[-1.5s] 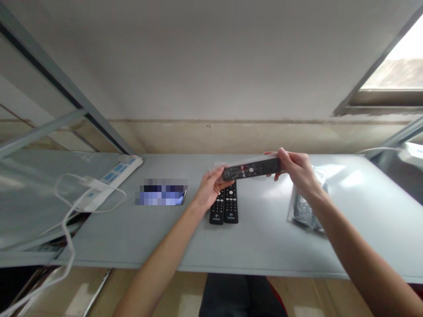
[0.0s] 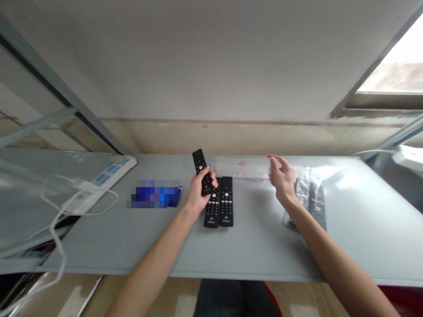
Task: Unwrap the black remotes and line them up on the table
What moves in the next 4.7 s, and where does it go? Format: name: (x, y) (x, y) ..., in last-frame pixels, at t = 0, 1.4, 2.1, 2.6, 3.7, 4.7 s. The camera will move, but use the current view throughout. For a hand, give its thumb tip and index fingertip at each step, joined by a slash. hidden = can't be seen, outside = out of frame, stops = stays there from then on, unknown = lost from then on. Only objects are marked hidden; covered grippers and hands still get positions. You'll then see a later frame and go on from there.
black remote control: (203, 172) (205, 172) (238, 191) (241, 205) stops
left hand: (211, 168)/(208, 173) (210, 167)/(211, 170) (241, 187)/(241, 198) (232, 188)/(225, 193) (228, 189)/(224, 196) (231, 192)/(226, 197)
right hand: (270, 157)/(267, 157) (247, 182)/(247, 170) (246, 176)/(248, 187) (239, 189)/(247, 200) (239, 191)/(253, 203) (240, 190)/(252, 203)

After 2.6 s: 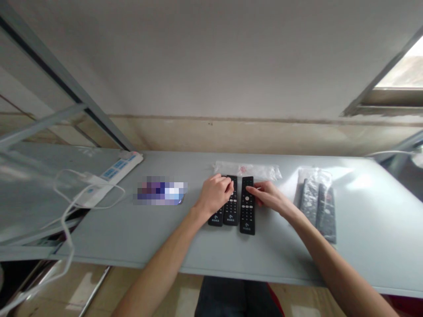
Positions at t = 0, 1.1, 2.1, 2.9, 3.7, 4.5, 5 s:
black remote control: (327, 213) (327, 213) (327, 213) (324, 208) hidden (248, 183) (248, 178)
clear plastic sleeve: (326, 206) (326, 206) (326, 206) (323, 201) hidden (242, 180) (241, 175)
left hand: (238, 186)/(231, 191) (233, 188)/(229, 195) (236, 190)/(231, 195) (236, 191)/(230, 196) (236, 190)/(230, 196) (235, 175)/(236, 168) (230, 171)/(228, 165)
right hand: (245, 187)/(253, 199) (245, 190)/(259, 202) (246, 189)/(258, 202) (297, 201)/(309, 182) unknown

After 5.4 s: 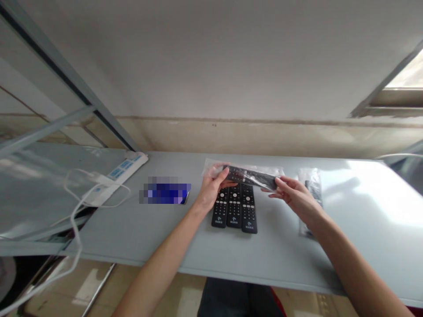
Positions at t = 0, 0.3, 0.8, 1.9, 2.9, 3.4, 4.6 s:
black remote control: (250, 178) (255, 178) (257, 158) (216, 164) (231, 171) (261, 192) (262, 207)
clear plastic sleeve: (243, 175) (249, 177) (258, 156) (257, 170) (250, 172) stops
left hand: (231, 170)/(229, 166) (231, 170)/(233, 168) (231, 174)/(233, 167) (219, 162)/(221, 165) (235, 175)/(234, 173) (249, 191)/(248, 193) (250, 202)/(255, 195)
right hand: (274, 180)/(269, 181) (281, 172)/(273, 178) (285, 125)/(280, 135) (280, 160)/(277, 165) (259, 178)/(254, 182) (259, 179)/(266, 189) (261, 185)/(272, 200)

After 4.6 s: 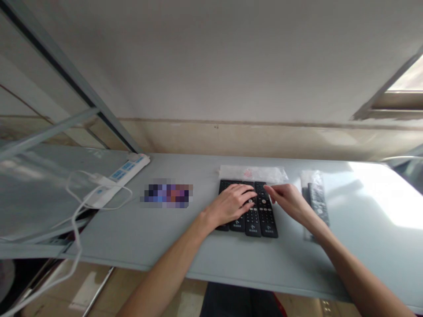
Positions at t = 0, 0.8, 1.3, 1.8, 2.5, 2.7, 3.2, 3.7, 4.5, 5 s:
black remote control: (318, 207) (318, 207) (318, 207) (318, 207) (318, 207) (318, 207) (322, 213) (376, 223) (257, 175) (265, 170)
clear plastic sleeve: (315, 203) (315, 203) (315, 203) (315, 203) (315, 203) (315, 203) (318, 205) (373, 212) (250, 173) (259, 171)
left hand: (253, 205)/(257, 197) (242, 195)/(250, 199) (250, 200)/(252, 201) (236, 197)/(237, 206) (233, 197)/(236, 204) (235, 190)/(240, 197) (227, 190)/(244, 186) (224, 194)/(235, 196) (240, 177)/(237, 163) (239, 177)/(240, 167)
right hand: (264, 187)/(276, 203) (272, 198)/(280, 202) (275, 199)/(286, 200) (273, 194)/(278, 199) (307, 211)/(307, 213) (332, 218)/(326, 214) (313, 220)/(323, 204) (354, 231)/(383, 218) (283, 177)/(276, 178) (293, 159)/(291, 171)

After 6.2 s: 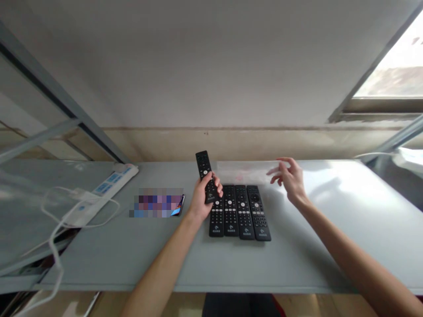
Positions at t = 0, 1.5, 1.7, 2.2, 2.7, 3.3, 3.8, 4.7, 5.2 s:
black remote control: (207, 177) (211, 183) (220, 187) (246, 203) (273, 200) (285, 211) (281, 220) (268, 215) (274, 219)
black remote control: (217, 211) (217, 211) (217, 211) (217, 211) (209, 225) (209, 218) (212, 226) (214, 227) (215, 222)
clear plastic sleeve: (248, 173) (245, 181) stops
left hand: (215, 173)/(215, 178) (216, 177)/(219, 183) (226, 183)/(232, 186) (245, 205)/(255, 194) (238, 196)/(245, 196) (228, 193)/(227, 200) (234, 200)/(229, 207) (237, 210)/(232, 211) (233, 197)/(225, 207)
right hand: (279, 161)/(278, 161) (262, 184)/(253, 174) (256, 195)/(248, 191) (243, 209)/(240, 204) (268, 181)/(266, 189) (264, 190)/(272, 193) (271, 205)/(288, 204) (261, 196)/(277, 213) (258, 200)/(268, 207)

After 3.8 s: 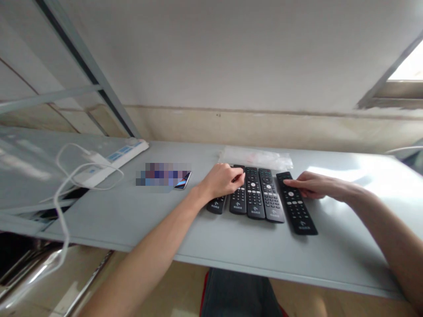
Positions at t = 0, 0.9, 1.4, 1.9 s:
black remote control: (296, 203) (280, 198) (288, 200) (287, 199)
black remote control: (217, 201) (219, 201) (220, 196) (222, 190)
left hand: (243, 176)/(237, 185) (246, 187)/(240, 187) (242, 172)/(233, 182) (232, 158)/(219, 171)
right hand: (286, 184)/(306, 188) (274, 177)/(292, 195) (271, 177)/(281, 187) (294, 169)/(303, 171)

